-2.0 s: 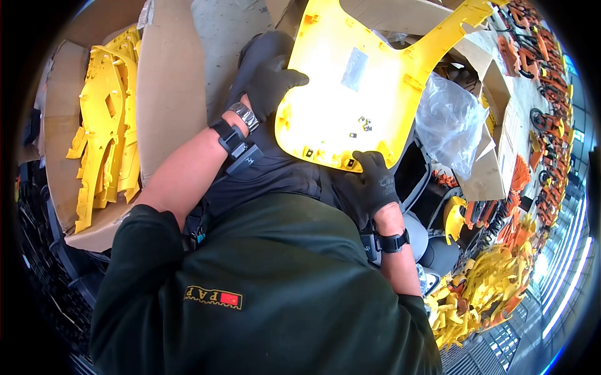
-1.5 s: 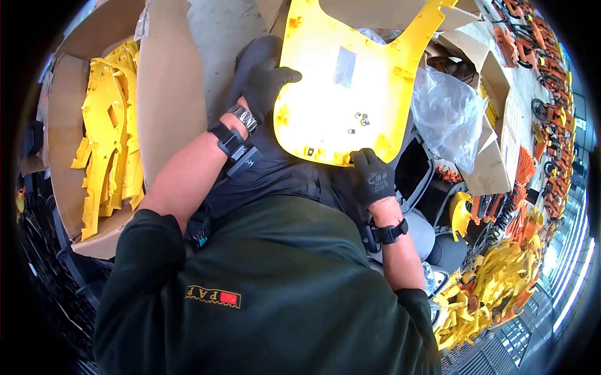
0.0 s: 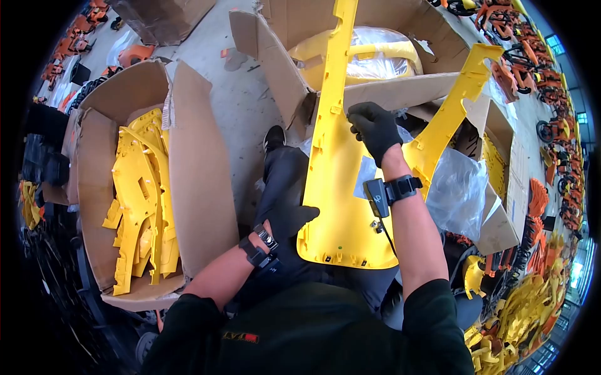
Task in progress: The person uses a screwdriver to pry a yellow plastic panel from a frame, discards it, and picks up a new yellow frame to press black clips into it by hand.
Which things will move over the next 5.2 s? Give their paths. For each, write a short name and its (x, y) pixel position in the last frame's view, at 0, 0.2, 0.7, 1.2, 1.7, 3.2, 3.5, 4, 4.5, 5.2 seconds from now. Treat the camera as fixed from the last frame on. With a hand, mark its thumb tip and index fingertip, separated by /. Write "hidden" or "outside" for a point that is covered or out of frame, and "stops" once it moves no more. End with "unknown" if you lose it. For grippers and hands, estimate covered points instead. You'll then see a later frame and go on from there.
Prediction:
yellow U-shaped plastic panel: (355, 187) (354, 187) (353, 187) (349, 187) (348, 185) (358, 191) (356, 203) (360, 207) stops
black metal clip: (364, 262) (364, 261) (365, 262) (365, 262) (369, 263) (368, 266) (372, 273) (369, 279) stops
black metal clip: hidden hidden (343, 112) (343, 112) (341, 115) (344, 118) (325, 121) (320, 127) (314, 133) (321, 132)
black metal clip: (377, 228) (377, 226) hidden hidden hidden (381, 231) (384, 239) (377, 243) hidden hidden
left hand: (318, 209)/(320, 178) (316, 209)/(318, 178) (317, 210)/(319, 179) (317, 210)/(319, 178) (312, 211)/(317, 189) (316, 208)/(320, 182) (330, 145)/(331, 134) (314, 156)/(315, 145) (316, 160)/(315, 146) (323, 160)/(322, 146)
right hand: (354, 114)/(351, 110) (349, 113)/(346, 109) (350, 112)/(348, 108) (350, 112)/(349, 107) (347, 113)/(345, 106) (348, 117)/(346, 113) (337, 123)/(338, 113) (383, 239)/(384, 232) (371, 238)/(375, 234) (366, 237)/(362, 229)

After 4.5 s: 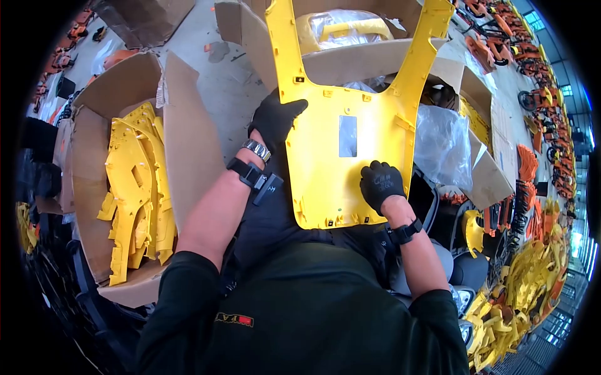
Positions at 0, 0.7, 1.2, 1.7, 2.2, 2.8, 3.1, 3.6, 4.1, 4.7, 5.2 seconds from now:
yellow U-shaped plastic panel: (347, 146) (351, 147) (354, 144) (352, 143) (355, 137) (352, 134) (354, 135) (353, 138) (347, 144) (349, 146) (354, 144)
black metal clip: (366, 219) (369, 219) (372, 218) (373, 216) (373, 210) (372, 204) (372, 205) (373, 209) (370, 212) stops
black metal clip: (300, 80) (305, 78) (306, 77) (308, 77) (310, 74) (310, 72) (311, 71) (305, 75) (312, 78) (309, 78) (317, 76)
left hand: (303, 101)/(301, 92) (310, 99)/(307, 92) (311, 98)/(309, 91) (313, 99)/(311, 90) (314, 97)/(312, 89) (314, 95)/(312, 83) (315, 96)/(312, 84) (309, 101)/(307, 90) (313, 104)/(312, 92) (313, 105)/(311, 92) (318, 106)/(313, 92)
right hand: (365, 179)/(367, 176) (359, 176)/(354, 169) (375, 158)/(367, 154) (366, 146)/(359, 137) (353, 94)/(349, 91) (348, 87)/(347, 83) (349, 86)/(350, 81) (349, 91)/(347, 84) (344, 100)/(344, 93) (346, 104)/(347, 89) (337, 91)/(350, 92)

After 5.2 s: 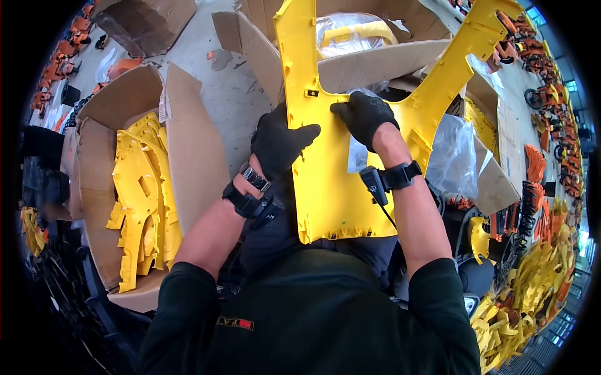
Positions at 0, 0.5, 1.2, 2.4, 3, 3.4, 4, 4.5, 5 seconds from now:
yellow U-shaped plastic panel: (353, 161) (360, 161) (359, 161) (327, 189) stops
black metal clip: (313, 93) (313, 88) (314, 88) (400, 135) stops
black metal clip: (343, 104) (345, 103) (346, 105) hidden (380, 166) stops
black metal clip: hidden (377, 201) hidden (287, 219) stops
left hand: (315, 126)/(310, 110) (318, 120)/(315, 102) (318, 114)/(316, 101) (397, 132)/(383, 118) stops
right hand: (335, 106)/(349, 105) (359, 125)/(363, 122) (372, 208)/(371, 205) (391, 184)/(387, 177) (380, 196)/(375, 192) (378, 194)/(375, 193) (378, 197)/(371, 194) (386, 195)/(383, 186) (372, 207)/(373, 201)

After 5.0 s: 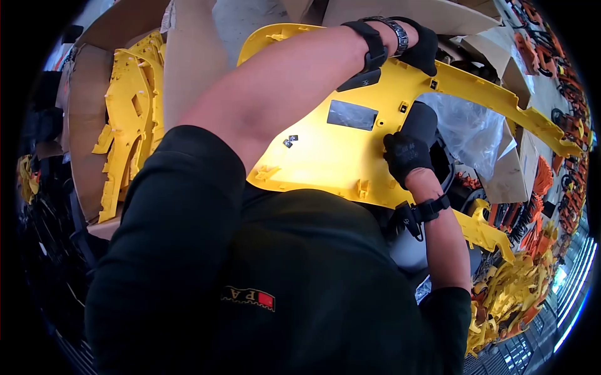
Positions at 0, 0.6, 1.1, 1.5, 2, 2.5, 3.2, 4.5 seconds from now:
right hand: (387, 151)/(389, 145) (397, 150)/(395, 147) (393, 149)/(392, 142) (386, 152)/(386, 145) (382, 150)/(378, 143) (308, 138)/(299, 133) (398, 178)/(394, 174) (396, 209)/(397, 176)

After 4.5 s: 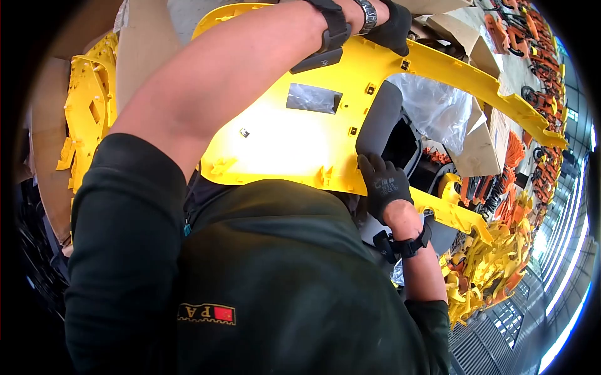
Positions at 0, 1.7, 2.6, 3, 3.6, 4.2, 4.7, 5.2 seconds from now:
yellow U-shaped plastic panel: (302, 105) (257, 20) (333, 49) (354, 70) (260, 22) (206, 13) (217, 8) (264, 1)
black metal clip: hidden (202, 111) (341, 142) (352, 169) (284, 100) hidden hidden hidden
black metal clip: (405, 66) hidden outside outside hidden hidden hidden hidden
black metal clip: (370, 90) hidden outside outside outside hidden hidden hidden
black metal clip: (353, 131) hidden outside (393, 17) outside hidden hidden hidden
black metal clip: (360, 165) hidden (422, 6) (431, 24) outside hidden hidden hidden
left hand: (401, 53)/(390, 34) outside outside outside/(303, 12) (196, 19)/(200, 19) (207, 23)/(203, 33) (222, 24)/(214, 33) (259, 16)/(251, 18)
right hand: (367, 191)/(364, 156) (427, 242)/(428, 242) (426, 197)/(425, 179) (397, 138)/(391, 126) (423, 155)/(421, 153) (370, 133)/(366, 133) (347, 135)/(344, 136) (358, 137)/(356, 139)

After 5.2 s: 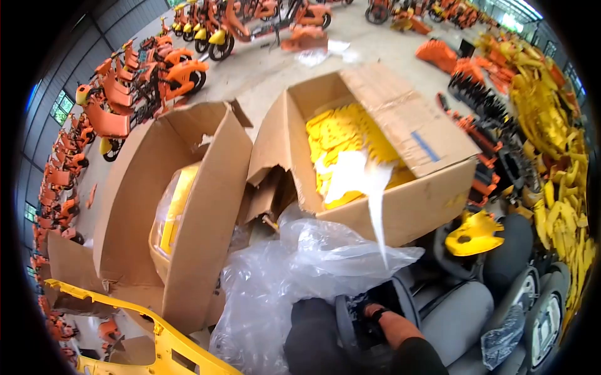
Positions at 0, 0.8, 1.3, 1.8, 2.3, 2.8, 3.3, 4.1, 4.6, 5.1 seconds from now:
yellow U-shaped plastic panel: (183, 360) (206, 374) outside outside outside outside outside outside outside outside
black metal clip: hidden (151, 366) (162, 369) stops
black metal clip: hidden (163, 359) (179, 367) (180, 374) (178, 372) (178, 371) (176, 370) (179, 371) (181, 368) (180, 373)
black metal clip: hidden (168, 345) (189, 360) (187, 368) (184, 367) (183, 367) (181, 366) (185, 368) (189, 367) (188, 374)
black metal clip: hidden (162, 329) (185, 349) (183, 361) (179, 359) (177, 360) (175, 359) (180, 363) (183, 363) (183, 370)
left hand: (192, 374)/(194, 371) outside outside outside outside outside stops
right hand: (357, 310)/(360, 308) (359, 350)/(355, 345) outside outside outside (223, 337)/(225, 329) (219, 335)/(223, 330) (221, 338)/(220, 325) outside outside

